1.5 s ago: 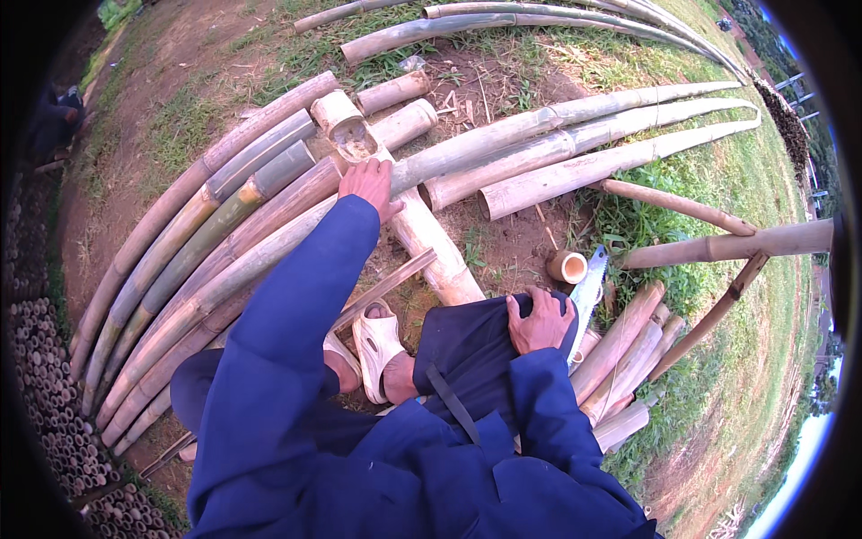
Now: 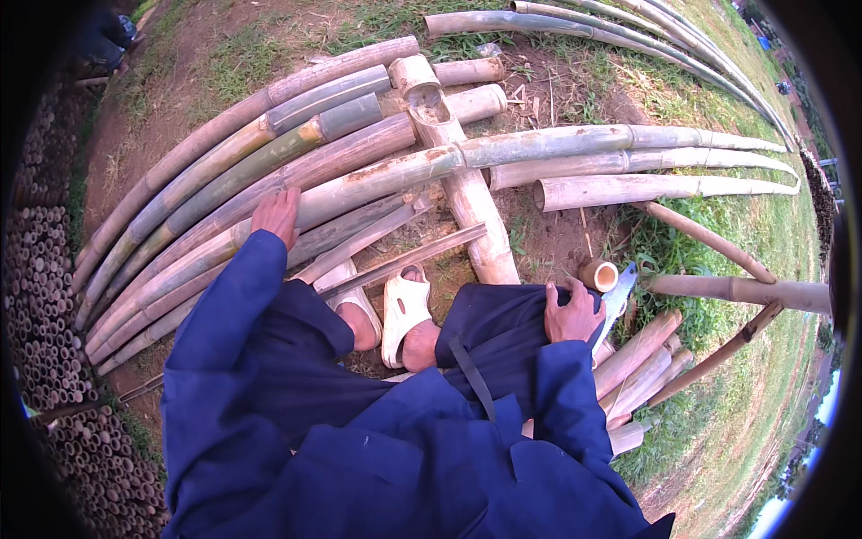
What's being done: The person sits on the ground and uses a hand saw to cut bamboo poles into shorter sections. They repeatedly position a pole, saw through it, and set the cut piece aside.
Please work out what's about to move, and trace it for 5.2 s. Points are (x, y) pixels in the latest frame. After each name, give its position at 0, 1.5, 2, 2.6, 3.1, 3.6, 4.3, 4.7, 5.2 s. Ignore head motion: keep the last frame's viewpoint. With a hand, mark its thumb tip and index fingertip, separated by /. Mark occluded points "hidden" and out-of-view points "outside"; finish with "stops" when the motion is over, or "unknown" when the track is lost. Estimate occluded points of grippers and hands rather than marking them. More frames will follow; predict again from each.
long pale green bamboo pole: (397, 174) (401, 197) (402, 202) (404, 210) (412, 200) (413, 190) (418, 192) (398, 207) (438, 207)
left hand: (294, 233)/(294, 194) (272, 260)/(256, 230) (269, 264)/(260, 232) (268, 270)/(256, 240) (277, 264)/(263, 235) (281, 258)/(268, 230) (260, 271)/(243, 233) (247, 275)/(236, 247) (278, 273)/(267, 242)

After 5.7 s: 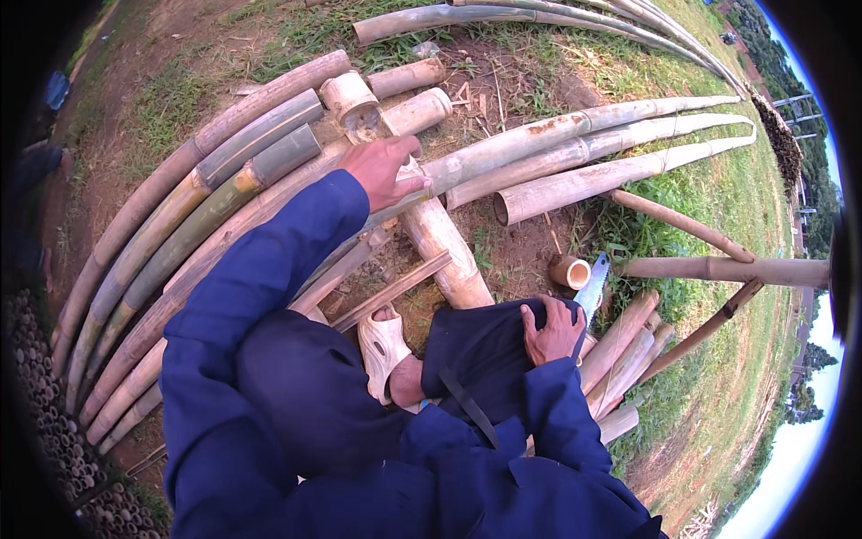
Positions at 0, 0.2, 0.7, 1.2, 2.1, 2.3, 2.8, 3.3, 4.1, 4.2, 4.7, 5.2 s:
long pale green bamboo pole: (391, 193) (360, 208) (360, 208) (360, 208) (320, 235) (308, 241) (285, 258) (318, 237) (380, 210) (395, 210) (399, 196) (393, 198)
left hand: (421, 182)/(412, 156) (306, 190)/(297, 172) (284, 369)/(266, 349) (297, 364)/(284, 352) (212, 343)/(194, 321) (179, 352)/(165, 334) (168, 357)/(148, 343) (189, 353)/(163, 323) (179, 361)/(164, 332) (199, 356)/(183, 326) (295, 274)/(276, 254) (297, 275)/(276, 254)
right hand: (527, 308)/(544, 296) (528, 307)/(545, 296) (373, 270)/(370, 247) (384, 253)/(377, 239) (266, 303)/(252, 284) (228, 324)/(198, 305) (195, 334)/(169, 318) (219, 295)/(203, 264) (319, 268)/(296, 239) (350, 258)/(327, 226) (588, 256)/(611, 221) (412, 198)/(415, 165)

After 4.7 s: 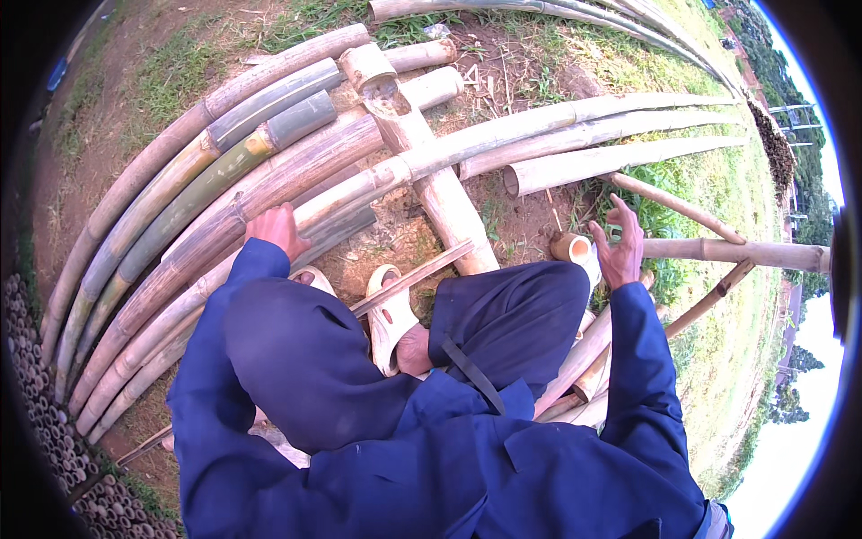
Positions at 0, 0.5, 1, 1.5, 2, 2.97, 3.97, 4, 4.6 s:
long pale green bamboo pole: (411, 164) (405, 165) (401, 175) (416, 168) (377, 166) (383, 160) (399, 171) (397, 172) (389, 172)
hand saw with orange handle: (593, 274) (593, 274) (586, 278) (581, 282) (577, 285) (567, 323) (447, 235) (445, 235) (440, 246)
weathered brown bamboo pole: (215, 232) (215, 232) (199, 262) (170, 283) stops
left hand: (303, 241)/(283, 221) (305, 242)/(283, 221) (322, 240)/(312, 226) (315, 240)/(297, 219) (295, 241)/(272, 214) (297, 238)/(280, 209) (302, 244)/(286, 214) (303, 245)/(287, 214) (305, 246)/(289, 207)
right hand: (592, 226)/(614, 194) (431, 162)/(434, 132) (326, 151)/(357, 137) (413, 120)/(418, 92) (540, 351)/(548, 341) (529, 380)/(538, 373) (476, 315)/(479, 306) (472, 314)/(476, 307) (464, 324)/(466, 307)

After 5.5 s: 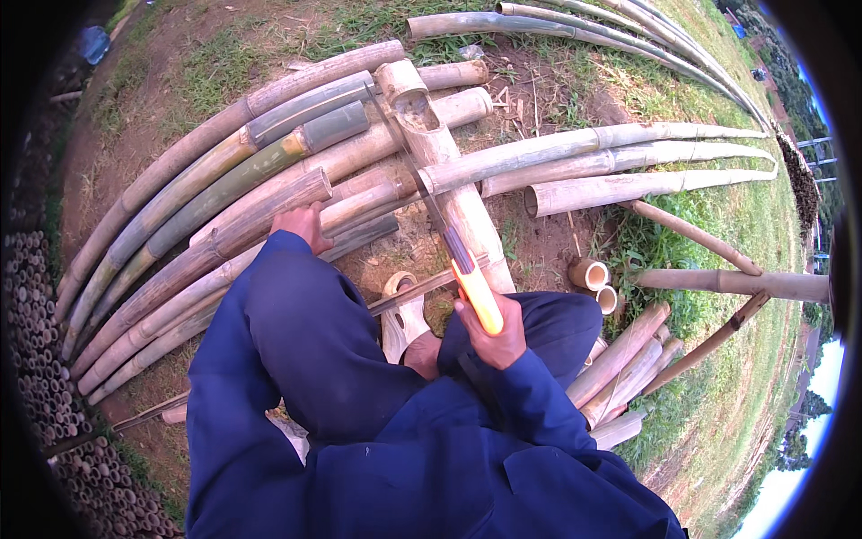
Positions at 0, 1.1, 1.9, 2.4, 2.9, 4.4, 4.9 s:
hand saw with orange handle: (446, 232) (432, 198) (468, 293) (469, 300) (475, 313) (477, 309) (484, 314)
right hand: (459, 305)/(462, 302) (450, 266)/(452, 261) (483, 369)/(485, 345) (483, 374)/(489, 351) (488, 387)/(493, 359) (497, 392)/(500, 366) (504, 395)/(506, 367)

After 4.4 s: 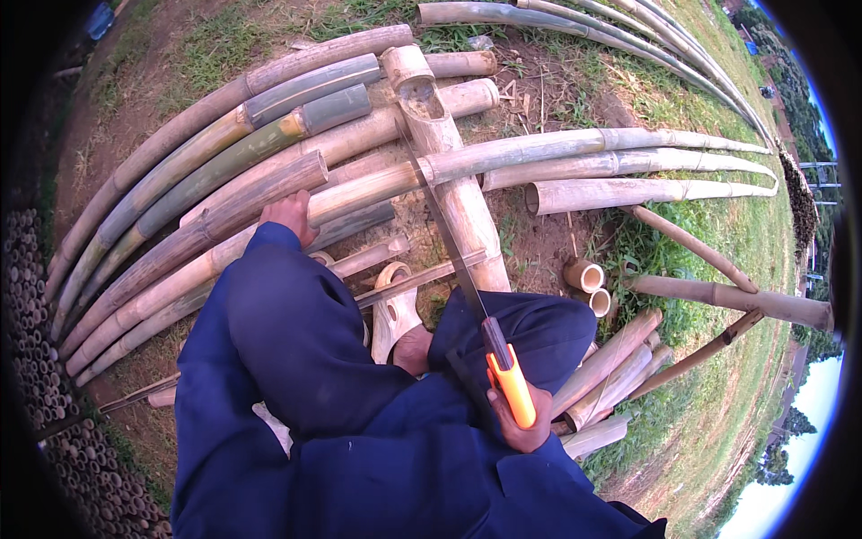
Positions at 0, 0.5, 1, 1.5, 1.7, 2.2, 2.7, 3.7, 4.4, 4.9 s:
hand saw with orange handle: (475, 303) (482, 309) (481, 308) (471, 282) (464, 257) (467, 265) (466, 259) (458, 250) (455, 243) (455, 239)
right hand: (490, 390)/(494, 363) (497, 393)/(501, 365) (497, 392)/(500, 367) (485, 373)/(489, 352) (476, 333)/(479, 325) (478, 346)/(480, 329) (480, 337)/(482, 324) (469, 328)/(472, 314) (469, 322)/(474, 308) (465, 315)/(470, 307)

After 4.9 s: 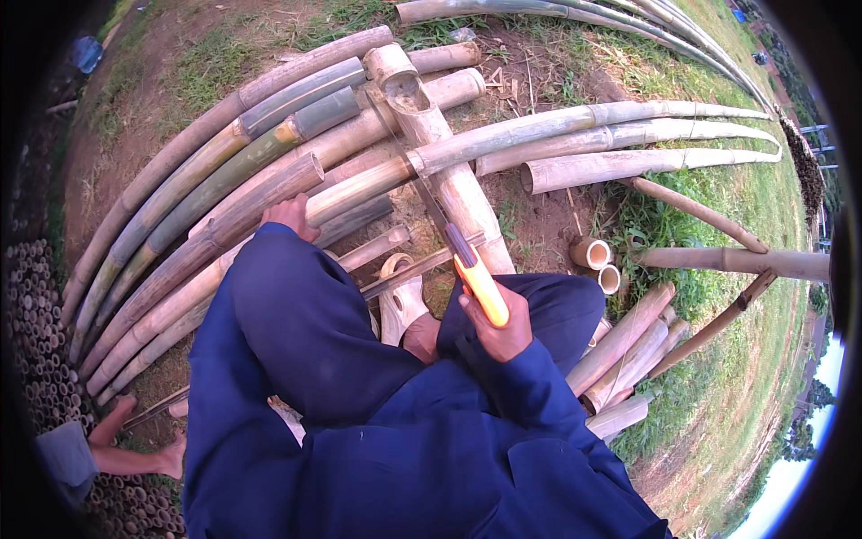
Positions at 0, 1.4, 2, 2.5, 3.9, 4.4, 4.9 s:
hand saw with orange handle: (447, 226) (438, 197) (426, 187) (427, 187) (444, 206) (456, 249) (447, 225)
left hand: (314, 232)/(300, 207) (248, 290)/(242, 285) (411, 431)/(429, 420) (416, 429)/(419, 415) (291, 239)/(277, 225) (287, 253)/(271, 228) (288, 250)/(272, 224)
right hand: (464, 300)/(469, 292) (448, 254)/(454, 247) (434, 245)/(440, 232) (436, 248)/(442, 238) (454, 270)/(458, 263) (478, 324)/(478, 305) (466, 298)/(468, 287)

